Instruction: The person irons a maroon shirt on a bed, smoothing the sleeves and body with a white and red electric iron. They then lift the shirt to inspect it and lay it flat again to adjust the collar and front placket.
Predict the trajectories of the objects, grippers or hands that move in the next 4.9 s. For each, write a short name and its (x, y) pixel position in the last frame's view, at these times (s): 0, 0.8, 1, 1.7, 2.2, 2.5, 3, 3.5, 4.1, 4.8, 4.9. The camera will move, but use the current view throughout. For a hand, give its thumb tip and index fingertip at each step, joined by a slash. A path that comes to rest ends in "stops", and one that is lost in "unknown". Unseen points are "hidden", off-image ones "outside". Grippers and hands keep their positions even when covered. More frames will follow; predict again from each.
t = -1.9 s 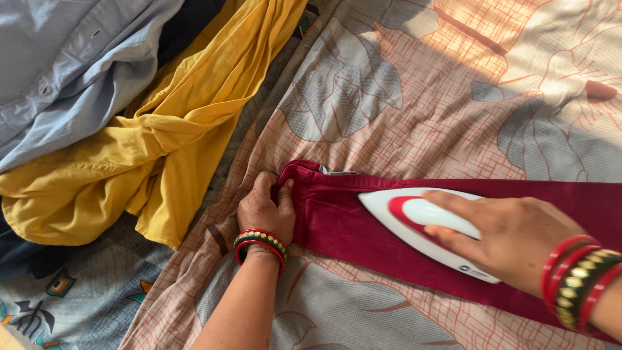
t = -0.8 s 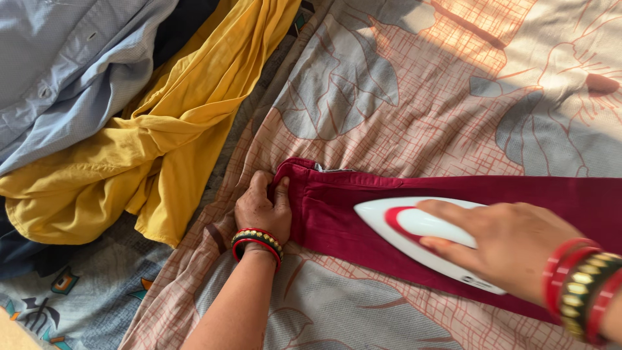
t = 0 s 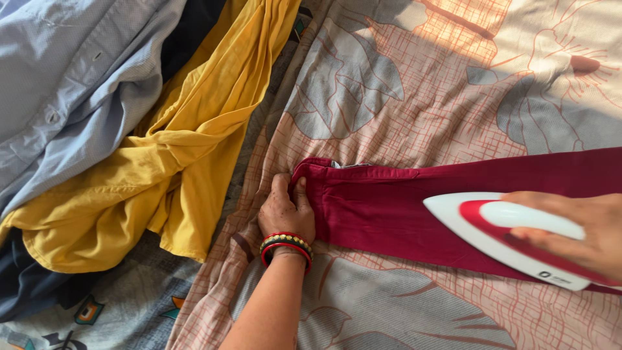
white and red electric iron: (510, 233) (440, 204) (389, 191) (459, 198) (492, 221) (494, 222) (458, 218) (513, 245) (531, 238) (481, 207) (478, 209)
left hand: (303, 178)/(292, 181) (301, 176)/(293, 177) (303, 176)/(295, 179) (305, 175)/(295, 177) (299, 176)/(287, 178) (299, 176)/(285, 177) (299, 173)/(276, 177) (297, 177)/(285, 186) (297, 174)/(290, 182) stops
right hand: (509, 231)/(500, 198) (435, 203)/(435, 171) (385, 202)/(384, 164) (466, 205)/(466, 171) (497, 221)/(490, 190) (494, 215)/(487, 187) (443, 207)/(438, 174) (504, 243)/(494, 210) (526, 230)/(517, 195) (476, 193)/(479, 165) (476, 199)/(477, 174)

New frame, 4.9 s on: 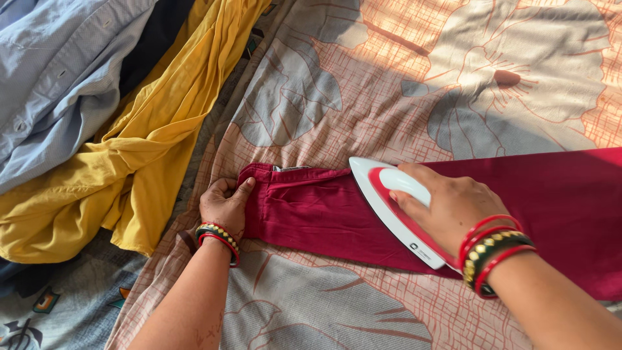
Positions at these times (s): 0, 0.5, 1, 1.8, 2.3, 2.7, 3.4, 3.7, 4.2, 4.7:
white and red electric iron: (401, 206) (395, 207) (385, 192) (402, 207) (411, 207) (421, 217) (311, 226) (307, 220) (281, 215) (321, 222)
left hand: (251, 177)/(247, 184) (258, 175)/(249, 184) (266, 176)/(249, 184) (266, 172)/(251, 187) (263, 174)/(248, 187) (265, 173)/(246, 186) (245, 208)/(234, 188) (250, 209)/(238, 197) (247, 203)/(237, 199) (245, 217)/(237, 213)
right hand: (395, 196)/(404, 175) (388, 193)/(405, 172) (383, 162)/(403, 147) (401, 181)/(423, 154) (414, 180)/(438, 156) (428, 192)/(450, 165) (292, 218)/(287, 176) (287, 209)/(293, 174) (265, 204)/(268, 167) (312, 213)/(315, 178)

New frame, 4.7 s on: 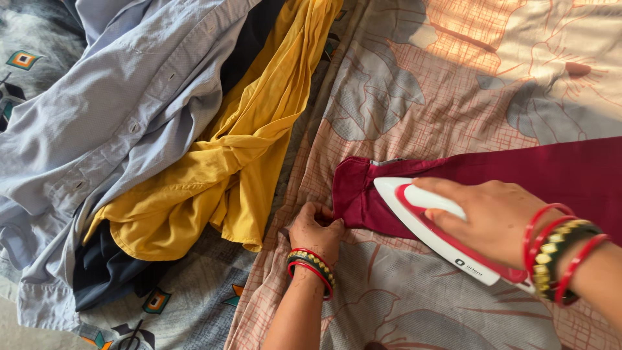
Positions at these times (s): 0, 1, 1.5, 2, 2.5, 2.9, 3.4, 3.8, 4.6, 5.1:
white and red electric iron: (441, 224) (366, 226) (398, 261) (409, 239) (427, 246) (428, 247) (432, 241) (430, 239) (374, 204) (429, 229)
left hand: (340, 221)/(329, 218) (303, 207)/(304, 202) (301, 209)/(303, 205) (292, 214)/(293, 210) (297, 215)/(298, 211) (293, 220)/(294, 217) (294, 221)/(296, 212) (294, 220)/(295, 213) (289, 212)/(290, 204) (322, 214)/(327, 197)
right hand: (436, 214)/(424, 181) (355, 200)/(358, 168) (379, 240)/(368, 211) (389, 240)/(371, 206) (406, 248)/(380, 217) (413, 248)/(380, 222) (413, 246)/(384, 215) (411, 243)/(382, 213) (360, 199)/(361, 167) (430, 215)/(424, 177)

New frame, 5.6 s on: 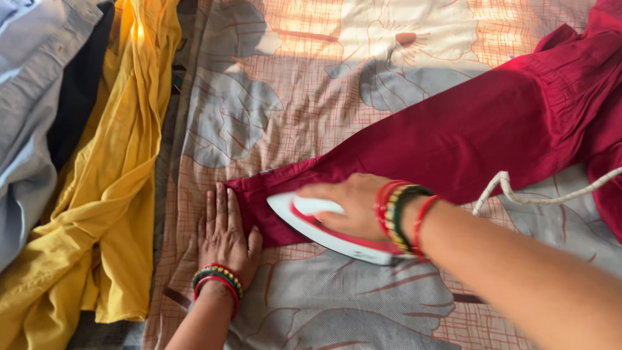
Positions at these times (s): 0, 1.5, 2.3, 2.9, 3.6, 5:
white and red electric iron: (335, 224) (387, 180) (373, 166) (431, 149) (321, 222) (314, 199)
left hand: (255, 230)/(226, 188) (252, 231)/(223, 186) (333, 206)/(310, 167) (335, 210)/(314, 170) (224, 214)/(223, 230) (226, 214)/(219, 226)
right hand: (318, 218)/(300, 194) (372, 163)/(369, 134) (359, 151)/(360, 130) (418, 117)/(420, 94) (304, 223)/(292, 199) (312, 206)/(299, 185)

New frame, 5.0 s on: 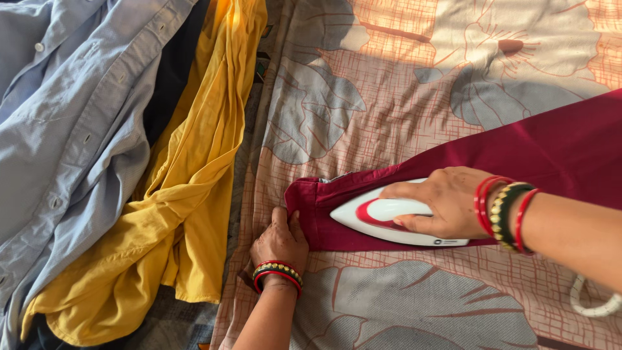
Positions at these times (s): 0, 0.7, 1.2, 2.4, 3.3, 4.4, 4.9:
white and red electric iron: (400, 214) (419, 208) (469, 206) (500, 212) (481, 212) (549, 170) outside
left hand: (295, 212)/(286, 222) (295, 212)/(282, 220) (303, 214)/(284, 223) (406, 207)/(401, 164) (394, 198)/(383, 155) (393, 204)/(385, 159) (467, 202)/(449, 151)
right hand: (401, 223)/(382, 196) (417, 213)/(398, 188) (457, 202)/(444, 176) (495, 196)/(488, 167) (473, 200)/(477, 170) (549, 136)/(555, 112) outside

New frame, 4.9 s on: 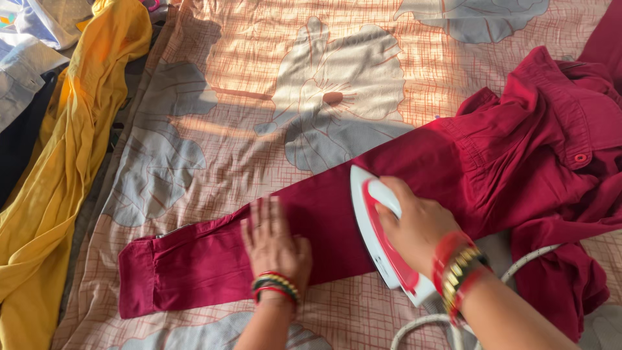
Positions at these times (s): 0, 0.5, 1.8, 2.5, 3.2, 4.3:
white and red electric iron: (391, 231) (418, 217) (424, 194) (380, 173) (348, 180) (397, 240)
left hand: (296, 239)/(270, 196) (310, 226)/(280, 192) (308, 222)/(279, 187) (289, 203)/(281, 195) (269, 202)/(279, 196) (304, 182)/(273, 188)
right hand: (379, 205)/(384, 179) (406, 193)/(415, 169) (429, 166)/(443, 150) (378, 147)/(392, 127) (347, 155)/(364, 142) (385, 225)/(396, 197)

